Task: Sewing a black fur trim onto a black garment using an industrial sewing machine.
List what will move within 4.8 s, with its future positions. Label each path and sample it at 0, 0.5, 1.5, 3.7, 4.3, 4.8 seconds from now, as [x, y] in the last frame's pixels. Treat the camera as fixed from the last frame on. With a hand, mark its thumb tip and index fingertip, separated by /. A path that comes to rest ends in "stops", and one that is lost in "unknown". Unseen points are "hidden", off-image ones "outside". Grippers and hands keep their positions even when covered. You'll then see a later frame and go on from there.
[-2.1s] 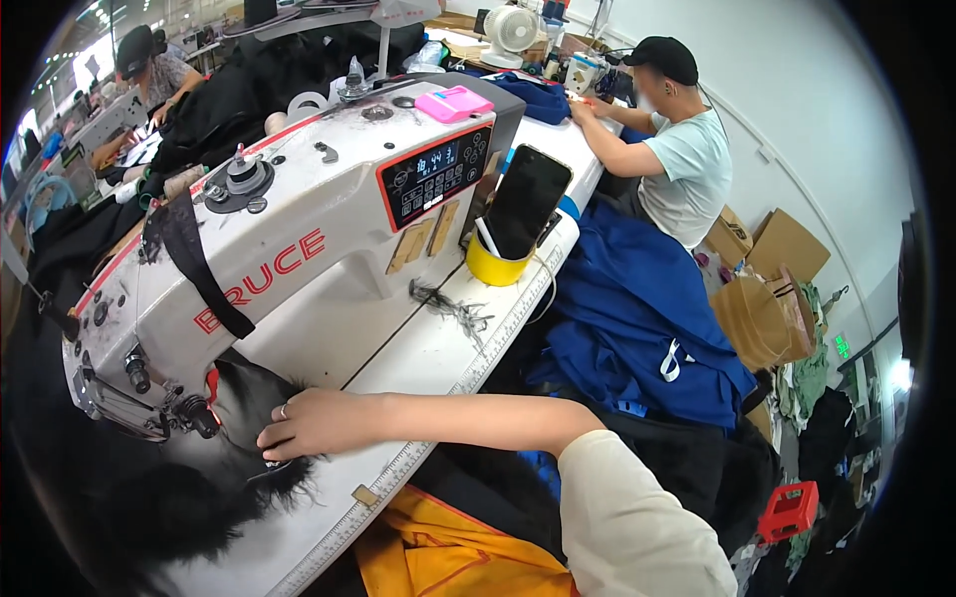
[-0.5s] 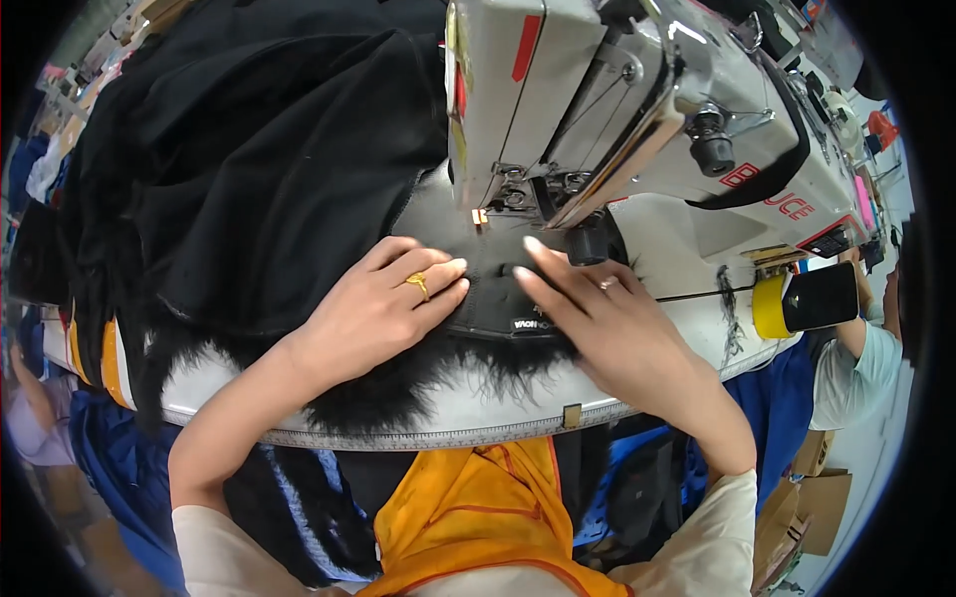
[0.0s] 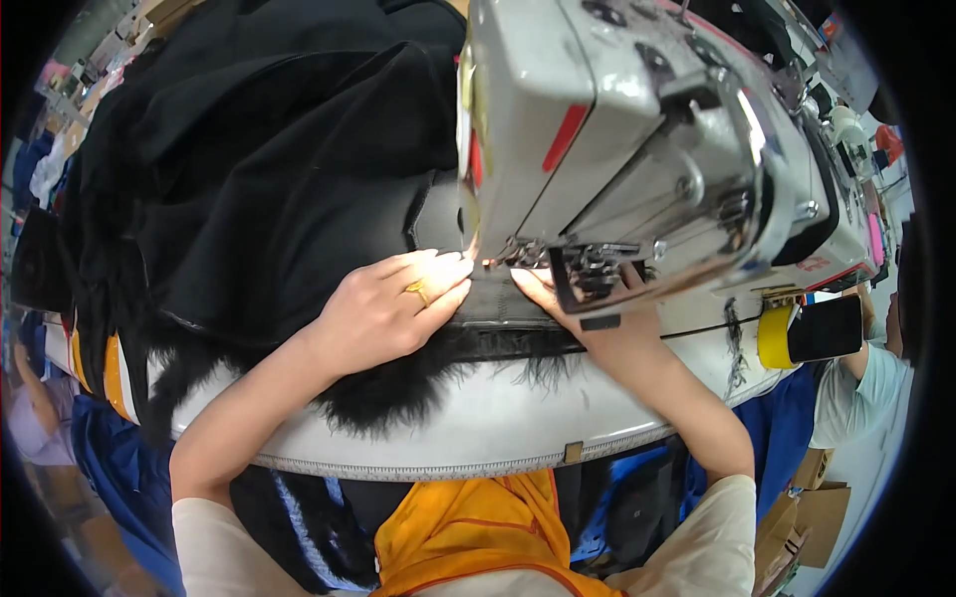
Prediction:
black garment with fur trim: [351, 216] [371, 208] [360, 217] [380, 233] [372, 231] [363, 211]
left hand: [423, 310]/[452, 287] [449, 290]/[469, 261] [392, 329]/[444, 288] [479, 327]/[473, 287] [454, 341]/[454, 296] [462, 312]/[467, 273]
right hand: [569, 304]/[526, 281] [575, 294]/[567, 282] [570, 318]/[507, 275] [558, 319]/[501, 292] [566, 316]/[522, 284] [569, 292]/[579, 301]

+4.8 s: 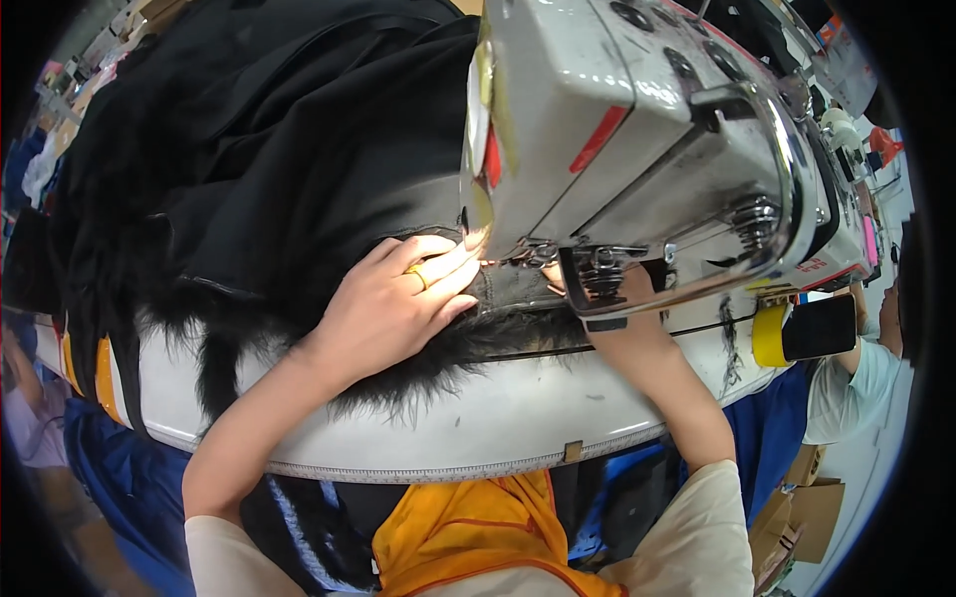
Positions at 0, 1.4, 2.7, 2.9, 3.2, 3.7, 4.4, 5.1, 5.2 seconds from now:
black garment with fur trim: [358, 209] [370, 237] [341, 252] [348, 265] [355, 262] [348, 252] [378, 236] stops
left hand: [460, 312]/[465, 273] [456, 328]/[459, 308] [409, 436]/[419, 401] [462, 376]/[458, 340] [398, 403]/[403, 390] [70, 378]/[64, 331] [407, 360]/[452, 337] [440, 362]/[452, 331] [441, 353]/[453, 320]
right hand: [566, 291]/[576, 301] [539, 325]/[502, 302] [545, 324]/[499, 329] [546, 320]/[491, 320] [547, 314]/[485, 296] [535, 323]/[472, 299] [523, 325]/[511, 256] [510, 323]/[520, 266] [517, 316]/[535, 286]

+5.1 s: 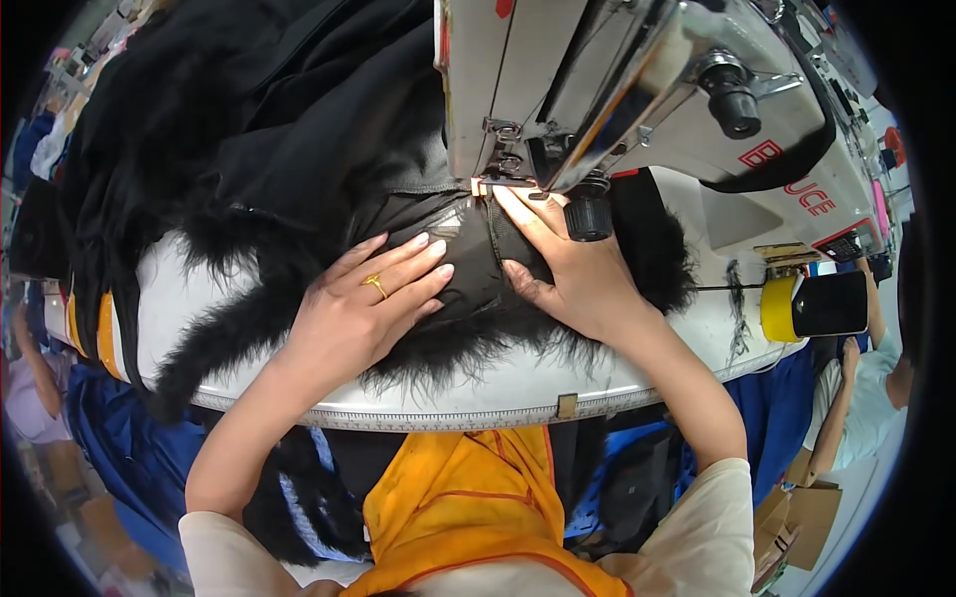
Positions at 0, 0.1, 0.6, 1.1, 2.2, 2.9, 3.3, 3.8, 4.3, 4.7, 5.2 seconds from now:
black garment with fur trim: [373, 187] [373, 181] [356, 143] [350, 146] [341, 137] [348, 143] [356, 165] [348, 167] [350, 146] [349, 139] [339, 112]
left hand: [430, 304]/[443, 271] [432, 295]/[445, 260] [449, 252]/[467, 221] [446, 248]/[461, 208] [444, 259]/[449, 203] [474, 288]/[493, 236] [435, 303]/[452, 253] [443, 303]/[446, 254] [468, 262]/[471, 211] [463, 256]/[470, 203] [428, 223]/[437, 175]
right hand: [506, 269]/[517, 211] [514, 264]/[534, 235] [549, 242]/[568, 244] [548, 236]/[580, 235] [553, 258]/[564, 239] [557, 258]/[554, 235] [556, 258]/[546, 227] [560, 262]/[559, 231] [571, 235]/[591, 238] [569, 229]/[584, 231] [550, 257]/[530, 217]

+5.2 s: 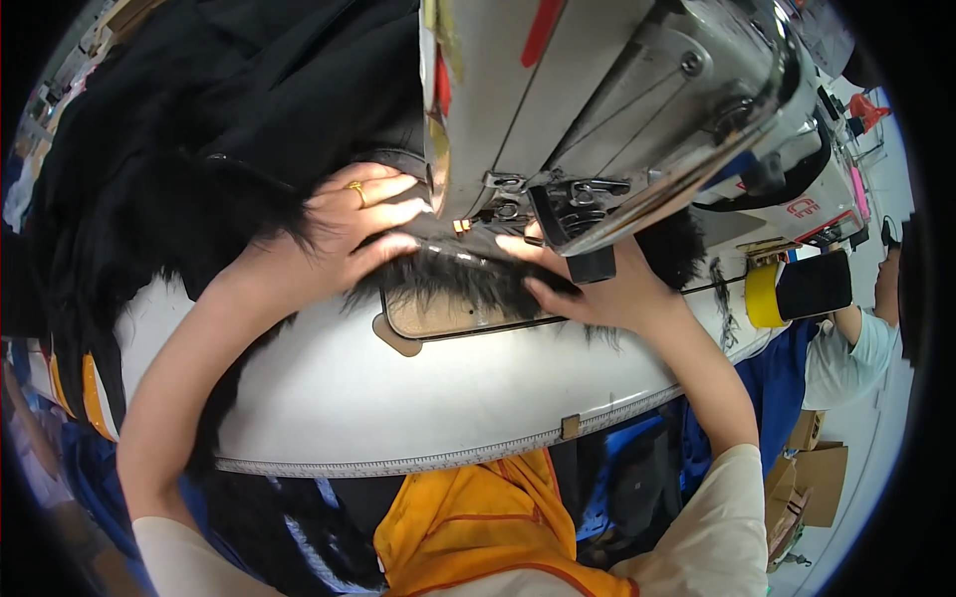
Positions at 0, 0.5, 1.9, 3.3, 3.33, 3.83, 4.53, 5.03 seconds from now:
black garment with fur trim: [306, 149] [305, 155] [305, 171] [315, 174] [316, 175] [309, 157] [315, 154] [323, 188]
left hand: [409, 260]/[414, 208] [406, 291]/[439, 211] [395, 281]/[433, 240] [394, 299]/[427, 262] [395, 298]/[428, 261] [399, 277]/[437, 255] [380, 260]/[436, 248] [416, 333]/[459, 308]
right hand: [536, 279]/[512, 241] [557, 263]/[550, 254] [544, 262]/[557, 261] [577, 279]/[520, 251] [564, 292]/[507, 262] [552, 278]/[503, 254] [564, 273]/[487, 260] [550, 322]/[495, 306]

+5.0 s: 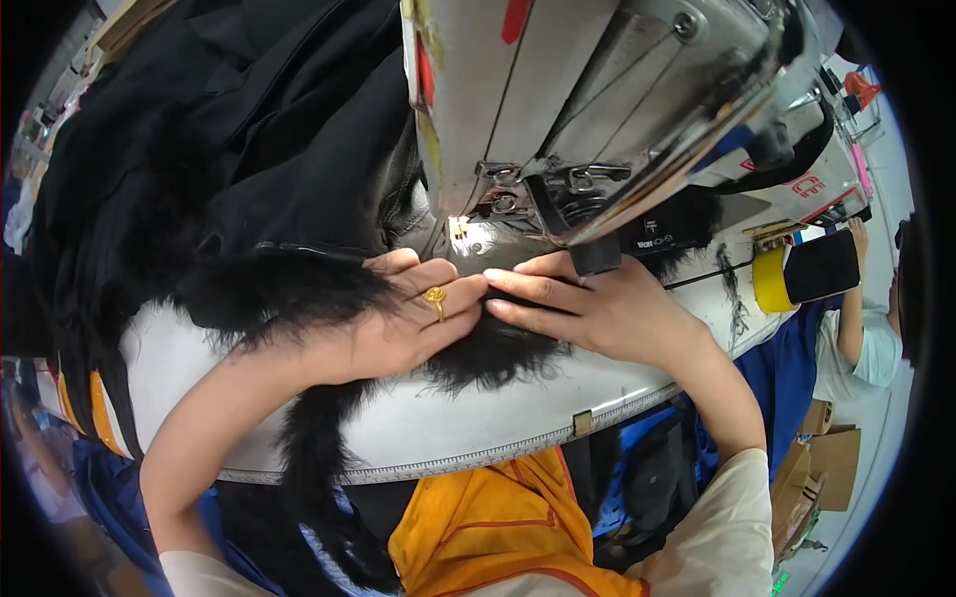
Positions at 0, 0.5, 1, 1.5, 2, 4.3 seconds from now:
black garment with fur trim: [321, 194] [304, 151] [314, 159] [304, 157] [304, 165] [269, 161]
left hand: [421, 335]/[464, 308] [400, 264]/[445, 238] [426, 253]/[460, 230] [405, 231]/[440, 201] [389, 246]/[429, 223] [396, 200]/[429, 177]
right hand: [557, 318]/[501, 304] [550, 260]/[527, 252] [568, 251]/[552, 239] [553, 254]/[554, 243] [554, 290]/[492, 254] [570, 273]/[508, 235]

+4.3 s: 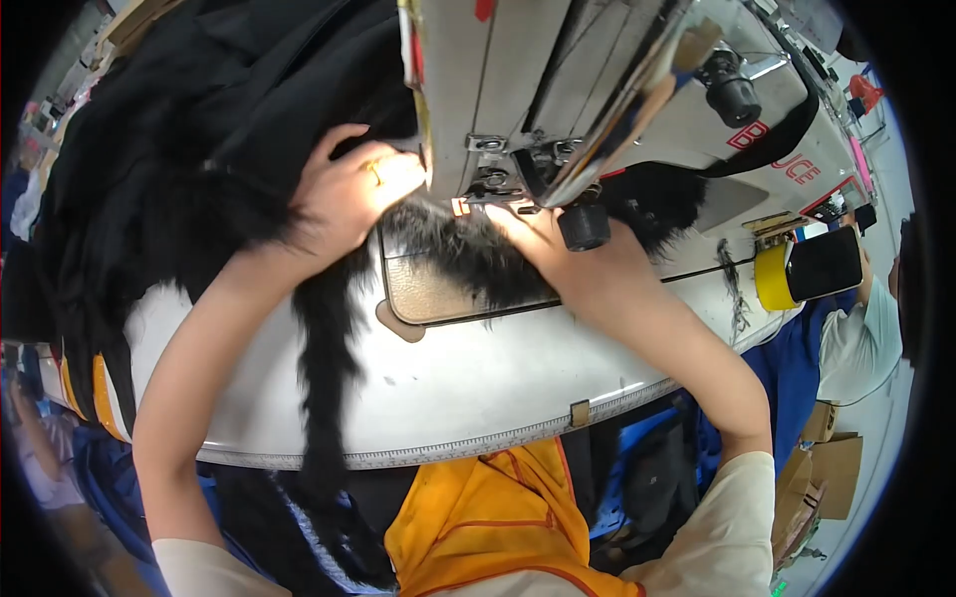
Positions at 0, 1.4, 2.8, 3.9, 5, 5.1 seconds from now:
black garment with fur trim: [276, 149] [302, 161] [332, 191] [318, 173] [327, 184] [325, 186]
left hand: [399, 189]/[431, 168] [407, 252]/[435, 234] [422, 287]/[461, 255] [433, 268]/[443, 241] [415, 271]/[434, 251] [411, 278]/[432, 256]
right hand: [570, 264]/[508, 227] [573, 254]/[576, 250] [571, 335]/[534, 292] [566, 260]/[517, 225] [541, 290]/[496, 243] [550, 294]/[501, 251]

